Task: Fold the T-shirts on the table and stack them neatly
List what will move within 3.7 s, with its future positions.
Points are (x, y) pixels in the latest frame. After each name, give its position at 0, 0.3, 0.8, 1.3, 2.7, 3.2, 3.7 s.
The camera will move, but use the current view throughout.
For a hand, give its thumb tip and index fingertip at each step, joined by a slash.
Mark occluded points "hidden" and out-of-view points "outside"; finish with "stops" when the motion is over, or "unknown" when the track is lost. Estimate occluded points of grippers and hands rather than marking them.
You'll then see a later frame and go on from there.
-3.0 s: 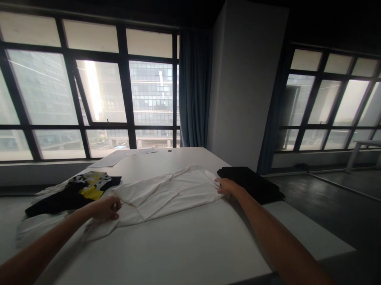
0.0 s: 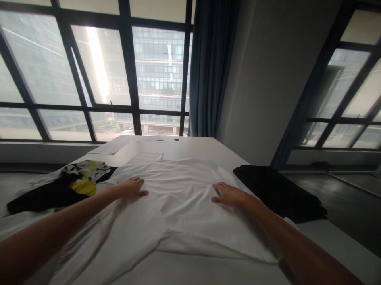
white T-shirt: (173, 202) (166, 188) (167, 180) (159, 191) (168, 187) (170, 190) (166, 207)
right hand: (212, 200)/(211, 187) (200, 184)/(204, 175) (201, 199)/(202, 196) (220, 225)/(220, 220) (215, 207)/(216, 207) (253, 237)/(239, 212) (252, 223)/(249, 217)

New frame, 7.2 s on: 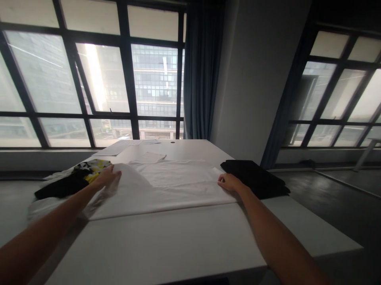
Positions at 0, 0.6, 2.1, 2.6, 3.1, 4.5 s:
white T-shirt: (167, 186) (171, 185) (161, 185) (162, 185) (162, 188) (174, 202)
left hand: (122, 171)/(121, 167) (139, 181)/(142, 176) (102, 191)/(100, 188) unknown
right hand: (219, 183)/(219, 182) (219, 182)/(219, 180) (220, 178)/(222, 178) (220, 181)/(221, 177) (224, 185)/(223, 178) (211, 170)/(207, 168)

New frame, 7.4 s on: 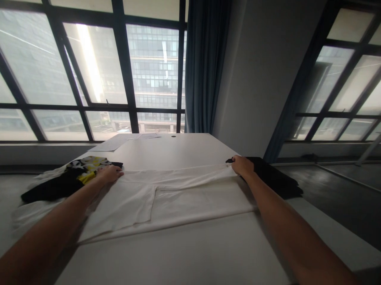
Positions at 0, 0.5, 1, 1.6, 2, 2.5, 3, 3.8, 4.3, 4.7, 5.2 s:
white T-shirt: (170, 198) (168, 199) (169, 201) (163, 196) (172, 181) (176, 175) (172, 189) (163, 182) (166, 179) (167, 179) (166, 190)
left hand: (123, 172)/(121, 171) (121, 167)/(120, 169) (121, 166)/(118, 168) (132, 220)/(134, 201) (146, 188)/(149, 178) (141, 167)/(144, 160) (162, 170)/(157, 164) (159, 171)/(160, 162) (160, 169)/(159, 166) (158, 198)/(160, 187) (165, 239)/(166, 214)

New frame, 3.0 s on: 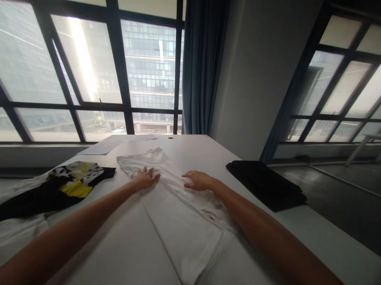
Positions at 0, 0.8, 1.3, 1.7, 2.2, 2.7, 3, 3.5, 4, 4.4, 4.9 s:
white T-shirt: (170, 198) (159, 189) (163, 186) (164, 187) (163, 203) (161, 208) (162, 204) (162, 207) (164, 203) (162, 209) (162, 206)
left hand: (158, 176)/(153, 169) (155, 177)/(156, 167) (156, 175)/(155, 171) (154, 211)/(156, 196) (161, 264)/(163, 231) (156, 253)/(152, 256) (151, 283)/(153, 264) (129, 256)/(139, 259) (123, 277)/(143, 256) (130, 265)/(140, 252) (116, 276)/(135, 234)
right hand: (185, 188)/(182, 180) (166, 176)/(169, 171) (175, 173)/(177, 167) (182, 199)/(182, 189) (182, 219)/(187, 212) (183, 232)/(182, 230) (180, 246)/(186, 232) (176, 213)/(175, 215) (184, 226)/(182, 208) (188, 220)/(187, 205) (199, 218)/(191, 209)

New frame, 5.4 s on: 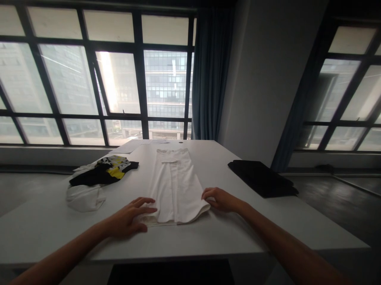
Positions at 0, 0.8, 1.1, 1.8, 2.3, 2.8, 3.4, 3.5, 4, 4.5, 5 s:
white T-shirt: (175, 184) (176, 181) (177, 178) (177, 180) (176, 180) (177, 180) (176, 178) (176, 179) (176, 190) (176, 182) (177, 194)
left hand: (147, 226)/(157, 212) (155, 163)/(153, 162) (164, 187)/(164, 179) (155, 178)/(152, 177) (154, 173)/(155, 170) (160, 185)/(162, 180) (154, 188)/(158, 190) (153, 187)/(158, 188) (152, 185)/(154, 186) (153, 176)/(158, 174) (152, 202)/(160, 198)
right hand: (207, 202)/(202, 204) (199, 165)/(201, 166) (195, 182)/(195, 177) (197, 187)/(197, 182) (197, 187)/(197, 182) (195, 184)/(192, 181) (201, 183)/(196, 182) (200, 181)/(196, 182) (202, 180)/(203, 184) (197, 173)/(199, 178) (210, 189)/(205, 188)

